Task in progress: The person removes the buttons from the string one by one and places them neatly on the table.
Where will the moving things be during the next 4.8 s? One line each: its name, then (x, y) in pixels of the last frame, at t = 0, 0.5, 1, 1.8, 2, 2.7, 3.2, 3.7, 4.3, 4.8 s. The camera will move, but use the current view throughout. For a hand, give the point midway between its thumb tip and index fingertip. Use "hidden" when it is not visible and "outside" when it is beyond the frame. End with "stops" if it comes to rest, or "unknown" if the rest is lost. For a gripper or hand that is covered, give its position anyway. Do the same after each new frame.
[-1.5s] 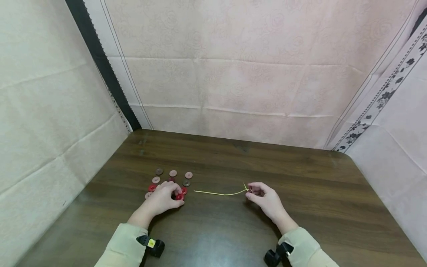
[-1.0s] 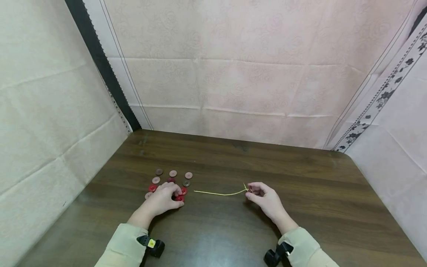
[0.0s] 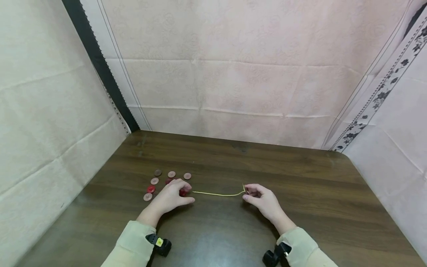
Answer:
dark red button: (248, 191) (248, 192) (247, 193) (244, 194) (244, 195) (239, 197) (237, 195) (236, 194) (228, 192) (223, 191)
yellow string: (221, 195) (221, 195) (221, 195) (223, 195) (224, 195) (222, 195) (203, 193) (203, 193) (233, 194) (230, 193)
left hand: (192, 195) (203, 193) (212, 193) (224, 195) (226, 195) (232, 195) (238, 195) (238, 195) (230, 193) (225, 191)
right hand: (242, 192) (242, 193) (242, 194) (239, 196) (238, 196) (236, 198) (235, 197) (234, 197) (236, 198) (240, 198)

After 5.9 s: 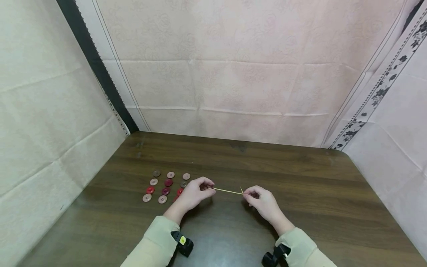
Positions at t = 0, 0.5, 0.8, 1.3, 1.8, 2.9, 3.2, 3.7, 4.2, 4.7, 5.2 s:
dark red button: (210, 187) (203, 186) (198, 185) (191, 185) (183, 185) (166, 187) (162, 191) (155, 193) (148, 195) (142, 199) (143, 203)
left hand: (213, 188) (206, 187) (200, 186) (194, 186) (185, 186) (167, 189) (162, 192) (155, 193) (149, 196) (144, 200) (144, 205)

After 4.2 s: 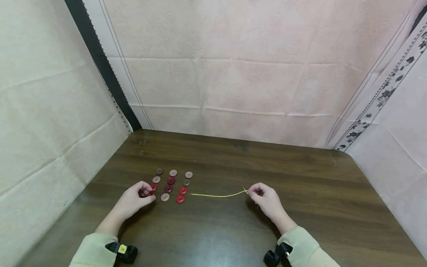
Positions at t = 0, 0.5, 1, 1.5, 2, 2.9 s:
dark red button: (151, 193) (145, 196) (145, 201) (145, 202) hidden hidden
left hand: (151, 194) (147, 197) (147, 202) (147, 203) (150, 198) unknown

